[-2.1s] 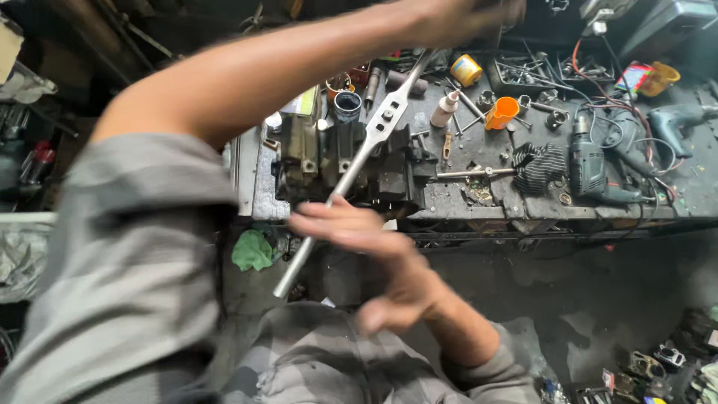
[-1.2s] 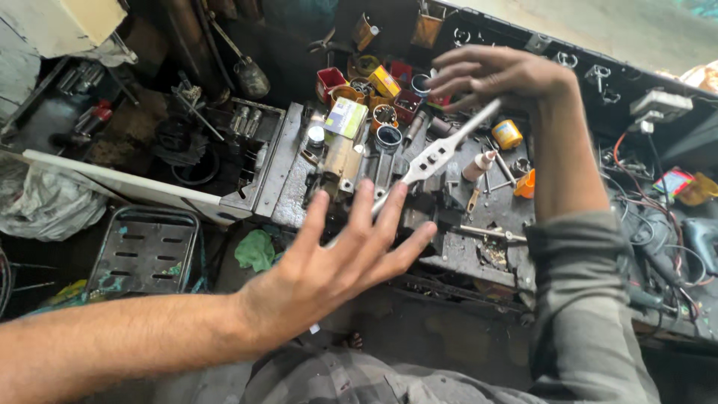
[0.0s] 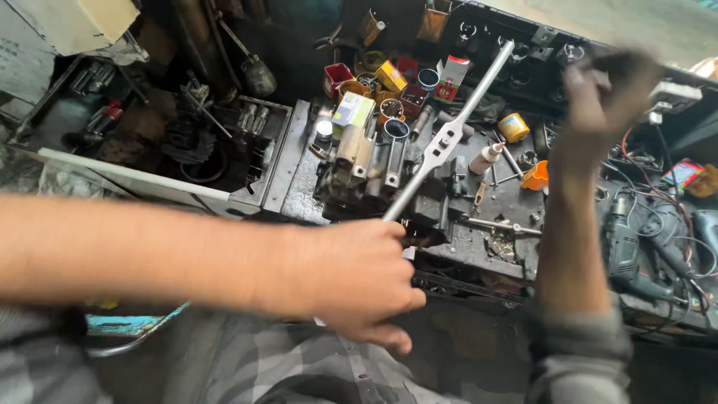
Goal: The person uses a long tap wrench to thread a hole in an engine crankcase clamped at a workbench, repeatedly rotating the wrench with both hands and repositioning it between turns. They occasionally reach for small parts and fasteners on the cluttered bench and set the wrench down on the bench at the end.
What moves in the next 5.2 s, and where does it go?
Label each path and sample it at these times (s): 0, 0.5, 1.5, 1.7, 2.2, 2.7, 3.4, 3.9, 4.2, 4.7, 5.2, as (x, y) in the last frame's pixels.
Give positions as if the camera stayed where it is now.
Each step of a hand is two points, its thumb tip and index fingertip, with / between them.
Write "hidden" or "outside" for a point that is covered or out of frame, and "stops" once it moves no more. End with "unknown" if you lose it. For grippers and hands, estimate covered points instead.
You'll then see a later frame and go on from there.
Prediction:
left hand: (391, 342)/(377, 293) (372, 195)/(421, 147) (428, 261)/(411, 246) (375, 309)/(366, 272) (355, 151)/(377, 80) (622, 33)/(612, 16) (368, 244)/(428, 221) (357, 161)/(378, 98) (477, 14)/(480, 42) (512, 194)/(497, 192) (356, 266)/(402, 228)
right hand: (572, 89)/(589, 75) (541, 55)/(468, 46) (595, 144)/(602, 146) (524, 48)/(529, 38) (509, 121)/(488, 108) (275, 263)/(289, 263) (489, 64)/(480, 50) (540, 136)/(511, 123) (458, 328)/(454, 331) (500, 284)/(523, 281) (518, 49)/(509, 31)

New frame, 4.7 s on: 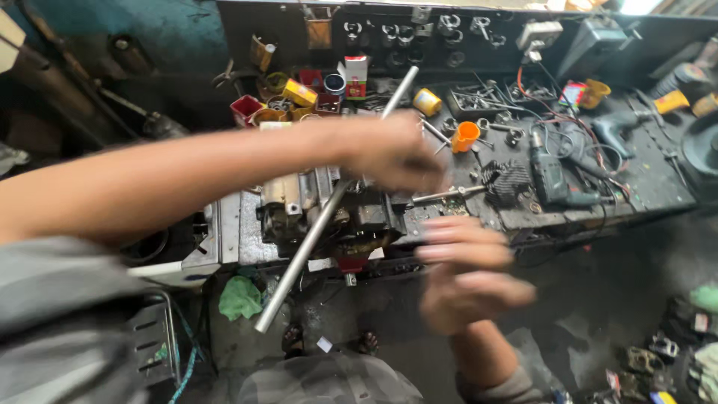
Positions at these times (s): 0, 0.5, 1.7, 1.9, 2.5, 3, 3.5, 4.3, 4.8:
left hand: (437, 181)/(425, 181) (320, 306)/(350, 251) (468, 54)/(468, 69) (459, 74)/(439, 91) (326, 320)/(339, 278) (294, 239)/(323, 176) (432, 40)/(439, 59) (354, 334)/(366, 278) (333, 251)/(357, 195)
right hand: (451, 280)/(469, 268) (397, 40)/(383, 26) (262, 346)/(235, 334) (291, 336)/(284, 327) (377, 47)/(372, 34) (444, 97)/(424, 78) (276, 328)/(257, 326) (412, 51)/(416, 21) (391, 67)/(369, 34)

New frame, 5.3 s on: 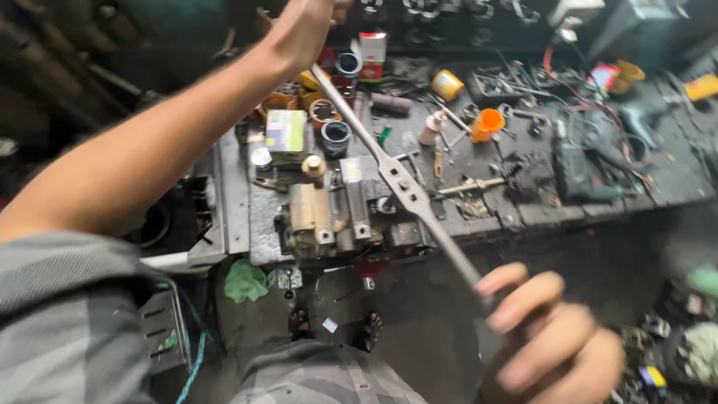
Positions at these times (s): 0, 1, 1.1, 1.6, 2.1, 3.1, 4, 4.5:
long silver tap wrench: (404, 185) (402, 170) (399, 169) (406, 179) (400, 190) (393, 169) (400, 186) (391, 177)
right hand: (551, 381)/(535, 381) (543, 31)/(544, 17) (518, 12)/outside (452, 85)/(421, 77) (461, 371)/(511, 403) (419, 9)/outside (582, 345)/(568, 334) (322, 340)/(325, 347)

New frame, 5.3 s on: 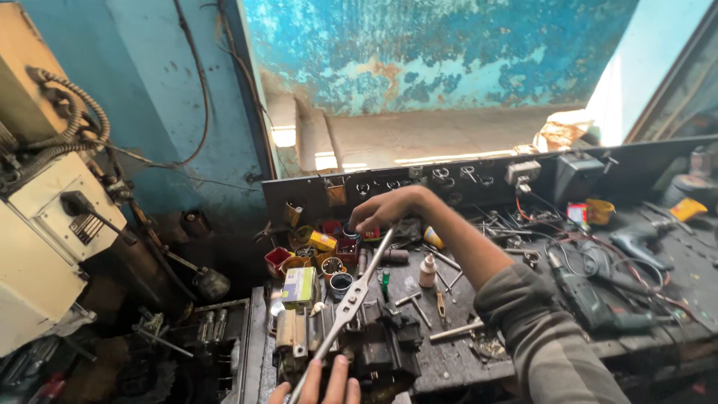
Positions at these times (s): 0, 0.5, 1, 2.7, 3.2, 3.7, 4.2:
long silver tap wrench: (351, 301) (354, 305) (351, 299) (363, 309) (355, 318) (362, 300) (364, 304)
left hand: (346, 393)/(350, 376) (279, 318)/(276, 278) (442, 190)/(437, 208) (342, 192)/(362, 199) (416, 298)/(384, 299) outside (325, 392)/(334, 332)
right hand: (359, 236)/(352, 233) (464, 297)/(438, 275) outside outside (382, 379)/(420, 382) (357, 205)/(355, 205) (382, 247)/(353, 244)

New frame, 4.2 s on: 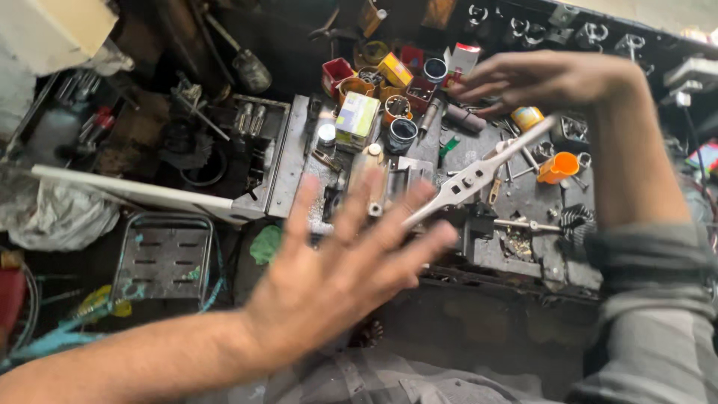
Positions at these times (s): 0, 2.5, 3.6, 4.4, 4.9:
long silver tap wrench: (468, 182) (462, 182) (429, 174) (467, 180) (451, 198)
left hand: (401, 266)/(452, 218) (589, 20)/(584, 56) (435, 266)/(449, 244) outside (504, 234)/(534, 202)
right hand: (507, 111)/(466, 90) outside/(265, 365) (444, 93)/(421, 66) (434, 355)/(448, 363) (535, 239)/(550, 241)

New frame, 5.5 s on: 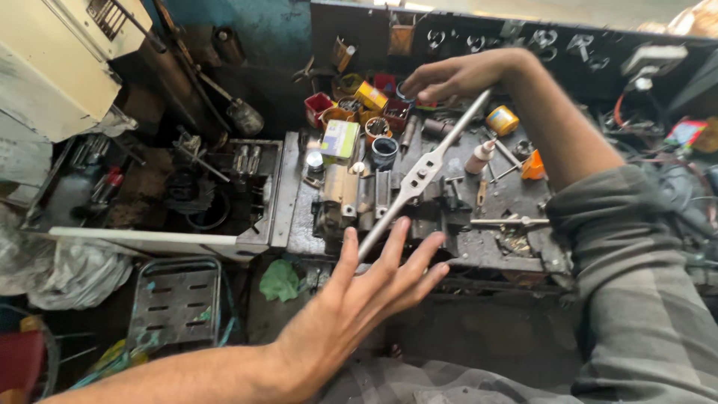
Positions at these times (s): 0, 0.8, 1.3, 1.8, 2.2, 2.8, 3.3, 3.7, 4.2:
left hand: (382, 300)/(447, 262) (483, 75)/(487, 71) (435, 284)/(457, 275) (372, 293)/(411, 239) (345, 232)/(360, 186) (585, 24)/(597, 26) (402, 370)/(455, 338) (378, 275)/(417, 229) (343, 66)/(343, 43)
right hand: (423, 103)/(406, 93) (326, 272)/(270, 296) (569, 148)/(607, 135) (430, 90)/(410, 83) (481, 125)/(440, 94) (234, 324)/(214, 308) (542, 122)/(548, 118) (435, 114)/(426, 103) (589, 232)/(622, 249)

